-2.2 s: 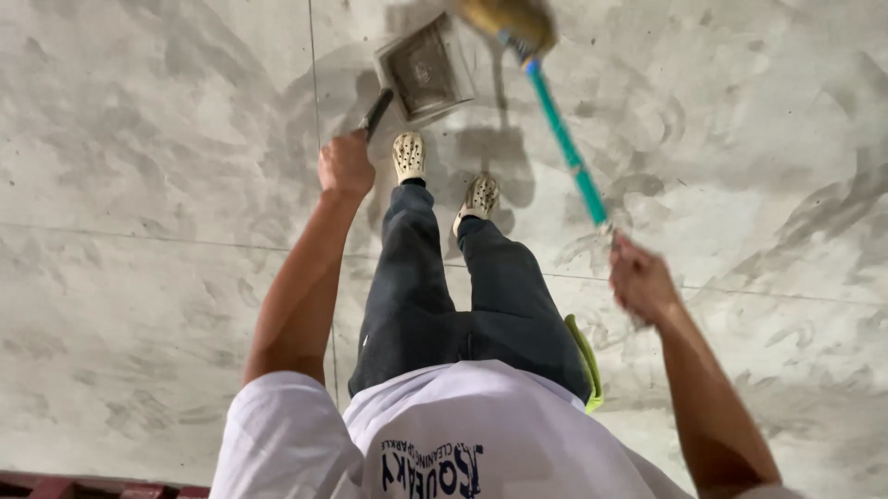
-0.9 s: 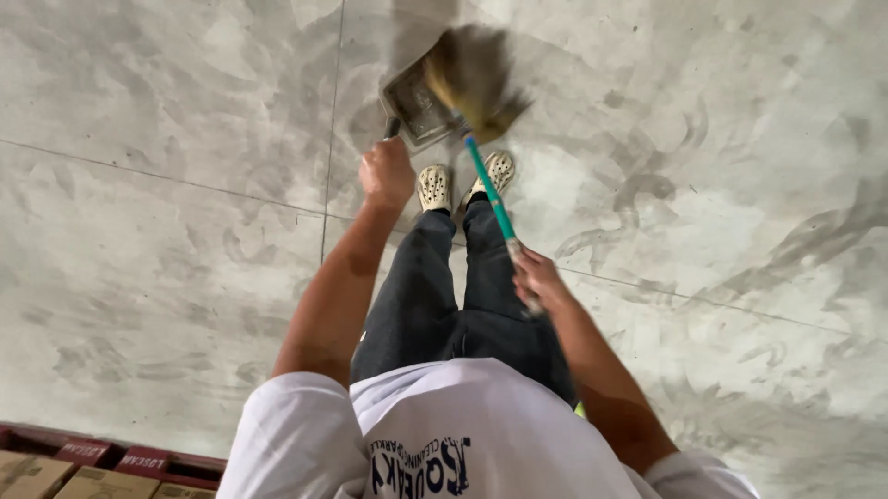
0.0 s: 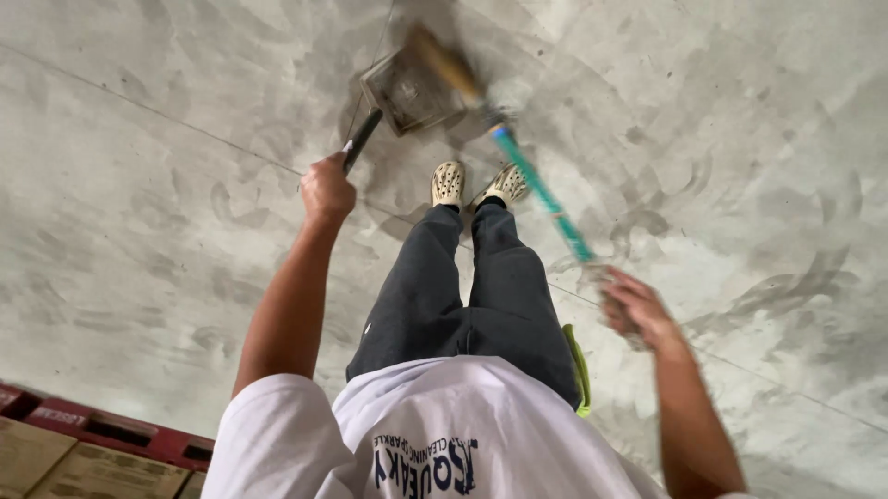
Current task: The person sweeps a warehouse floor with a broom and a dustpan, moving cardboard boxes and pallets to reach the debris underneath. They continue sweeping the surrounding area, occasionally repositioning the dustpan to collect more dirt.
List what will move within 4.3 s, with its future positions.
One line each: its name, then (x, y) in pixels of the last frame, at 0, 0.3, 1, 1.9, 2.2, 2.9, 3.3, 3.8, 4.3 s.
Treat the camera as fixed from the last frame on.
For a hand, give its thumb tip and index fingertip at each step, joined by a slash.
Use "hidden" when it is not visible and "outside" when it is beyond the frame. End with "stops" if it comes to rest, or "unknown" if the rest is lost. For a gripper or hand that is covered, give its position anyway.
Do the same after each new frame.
straw broom with green handle: (513, 152) (721, 60) (516, 88) (444, 159) (515, 137) (528, 167) (485, 39) (362, 133) (398, 194)
dustpan with long black handle: (409, 93) (380, 107) (366, 126) (343, 158) (322, 159) (324, 154) (315, 205) (317, 247) (316, 250)
left hand: (340, 179)/(346, 158) (317, 220)/(321, 196) (313, 229)/(312, 209) (335, 243)/(331, 240) (340, 289)/(339, 286) (378, 303)/(379, 300) (345, 339)/(335, 332) (320, 330)/(322, 330) (322, 355)/(323, 352)
right hand: (606, 285)/(603, 267) (717, 160)/(709, 170) (641, 219)/(638, 194) (559, 258)/(557, 232) (578, 275)/(582, 252) (581, 303)/(582, 295) (557, 159)/(558, 137) (438, 200)/(442, 187) (532, 274)/(531, 241)

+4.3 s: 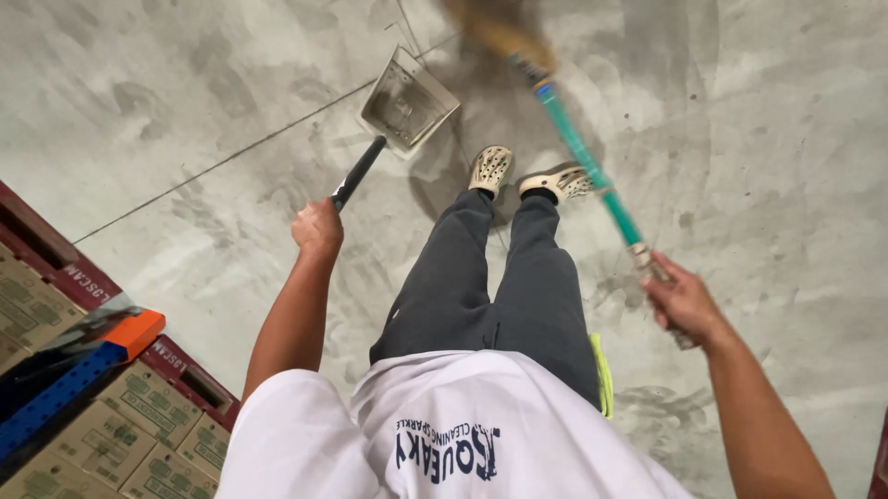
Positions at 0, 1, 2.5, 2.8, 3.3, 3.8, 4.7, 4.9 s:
straw broom with green handle: (559, 116) (494, 77) (536, 256) (634, 321) (739, 396) (758, 176) outside outside
dustpan with long black handle: (407, 104) (335, 104) (543, 133) (590, 147) (669, 136) (761, 29) (875, 48) (885, 62)
left hand: (330, 214)/(331, 212) (325, 275)/(317, 273) (450, 339)/(417, 313) (481, 333)/(454, 305) (517, 318)/(495, 284) (578, 253)/(560, 221) (713, 283)/(688, 253) (732, 296)/(705, 268)
right hand: (638, 281)/(646, 251) (473, 230)/(462, 231) (531, 297)/(533, 305) (651, 398)/(649, 401) (653, 370)/(649, 372) (712, 246)/(710, 258) outside outside

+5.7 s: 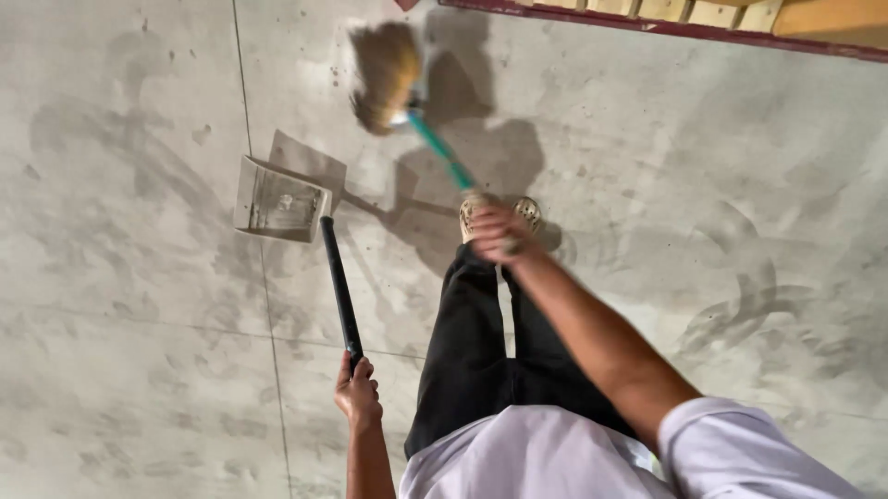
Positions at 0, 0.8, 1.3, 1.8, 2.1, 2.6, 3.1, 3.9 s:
straw broom with green handle: (425, 132) (540, 136) (700, 167) (667, 149) (667, 152) (823, 161) (852, 162) (876, 229)
dustpan with long black handle: (283, 202) (273, 146) (389, 115) (401, 120) (410, 117) (481, 112) (570, 96) (564, 112)
left hand: (365, 359)/(349, 349) (343, 323)/(322, 309) (419, 319)/(396, 303) (416, 327)/(395, 310) (417, 320)/(394, 303) (466, 312)/(443, 293) (520, 309)/(498, 288) (510, 316)/(488, 294)
right hand: (487, 205)/(493, 216) (585, 212)/(598, 224) (646, 314)/(656, 329) (587, 279)/(594, 294) (642, 248)/(650, 261) (781, 273)/(783, 271) (822, 284)/(825, 288) (839, 309)/(840, 319)

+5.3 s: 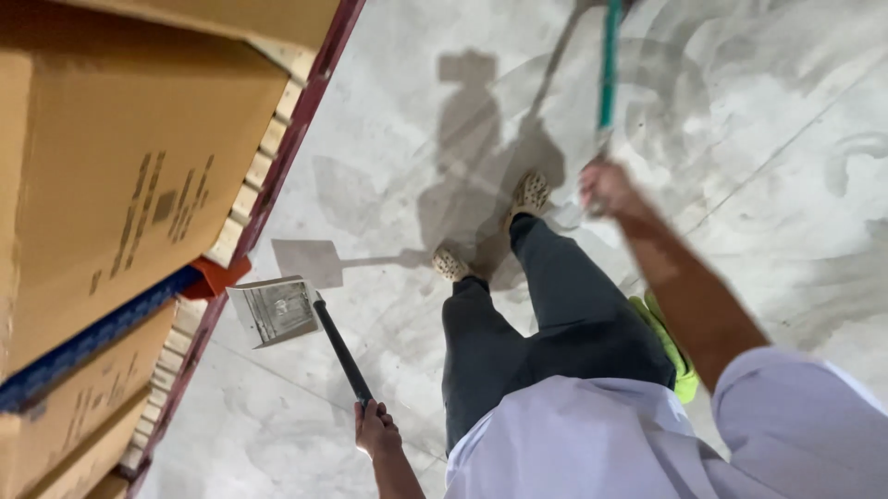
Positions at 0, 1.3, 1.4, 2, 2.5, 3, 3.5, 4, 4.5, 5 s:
straw broom with green handle: (612, 28) (630, 377) (628, 348) (775, 62) (705, 289) outside (861, 143) outside (725, 10) outside
dustpan with long black handle: (277, 309) outside outside outside outside outside outside outside outside outside
left hand: (373, 399)/(360, 397) (414, 153)/(382, 127) (412, 131)/(383, 104) (424, 43)/(404, 20) (453, 27)/(446, 23) (469, 19)/(459, 10) (453, 10)/(445, 1) outside outside (516, 41)/(506, 35)
right hand: (593, 170)/(592, 174) (616, 401)/(608, 407) (618, 339)/(611, 341) (687, 203)/(682, 200) (692, 291)/(690, 300) (824, 109)/(820, 110) (819, 151)/(827, 156) (885, 59)/(860, 64) (785, 2)/(791, 5) outside

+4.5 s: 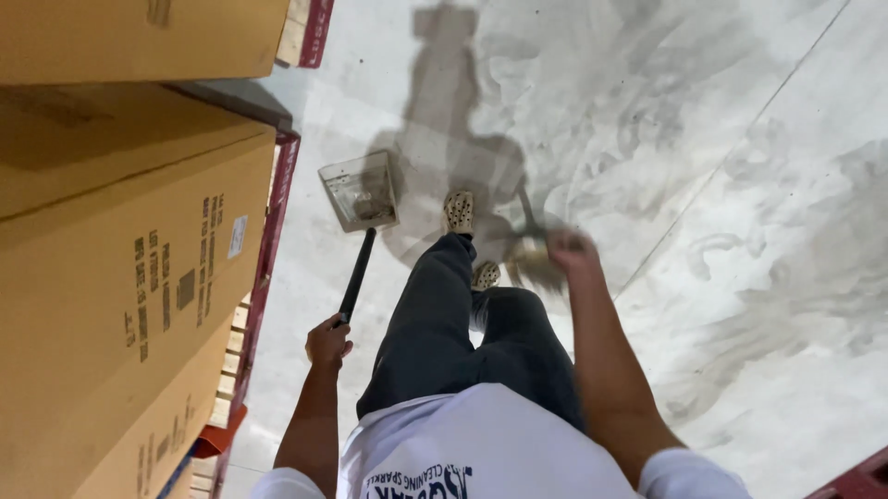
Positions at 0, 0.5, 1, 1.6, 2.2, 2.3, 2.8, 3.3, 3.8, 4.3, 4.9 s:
straw broom with green handle: (536, 238) (590, 6) (440, 243) outside (369, 134) (309, 132) (322, 136) (334, 140) (346, 129) (318, 149) (316, 90)
dustpan with long black handle: (359, 193) (347, 195) (336, 306) (346, 317) (314, 287) (311, 281) (308, 266) (327, 271) (358, 288) (363, 287) (316, 272)
left hand: (347, 328)/(341, 315) (375, 336)/(369, 326) (427, 376)/(416, 373) (451, 365)/(443, 364) (421, 339)/(414, 336) (419, 336)/(413, 333) (425, 330)/(423, 326) (421, 337)/(417, 333) stops
right hand: (575, 231)/(578, 235) (576, 154)/(564, 168) (525, 237)/(534, 240) (727, 121)/(713, 124) (563, 186)/(581, 207) (493, 184)/(509, 203) (222, 110)/(239, 113) (419, 168)/(429, 152) (427, 190)/(441, 175) (278, 136)/(286, 132) (305, 95)/(315, 97)

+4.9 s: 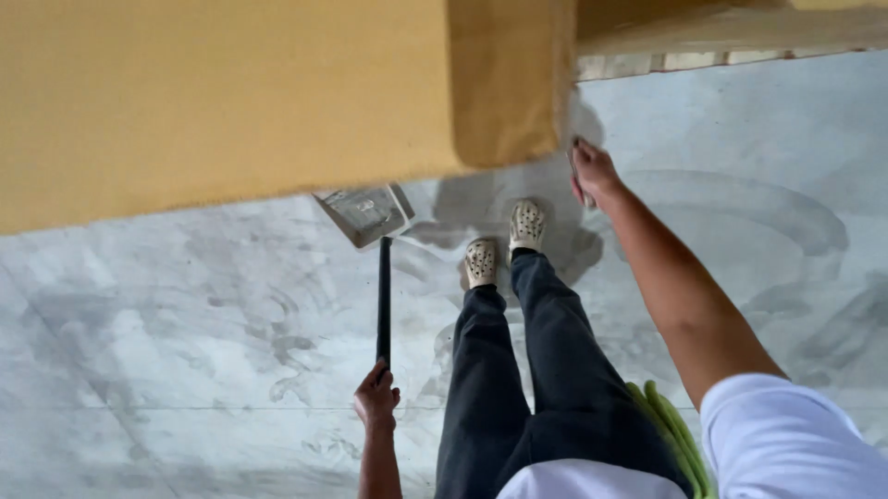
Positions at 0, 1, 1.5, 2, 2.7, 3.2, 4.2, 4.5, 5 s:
straw broom with green handle: (574, 155) (635, 247) (585, 244) (599, 265) (574, 287) (521, 188) (317, 243) (551, 244) (644, 280)
dustpan with long black handle: (366, 211) (378, 252) (391, 274) (416, 264) (365, 240) (366, 231) (302, 322) (310, 318) (372, 277)
left hand: (391, 371)/(386, 361) (353, 382)/(347, 373) (381, 398)/(371, 387) (404, 385)/(394, 376) (371, 388)/(365, 377) (369, 390)/(366, 379) (329, 424)/(318, 414) (332, 425)/(322, 415) (368, 403)/(353, 394)
right hand: (568, 149)/(563, 152) (624, 357)/(633, 372) (607, 338)/(618, 348) (646, 366)/(663, 377) (633, 470)/(642, 480) (579, 262)/(584, 272) (362, 281)/(375, 288) (634, 323)/(630, 330) (626, 418)/(636, 430)

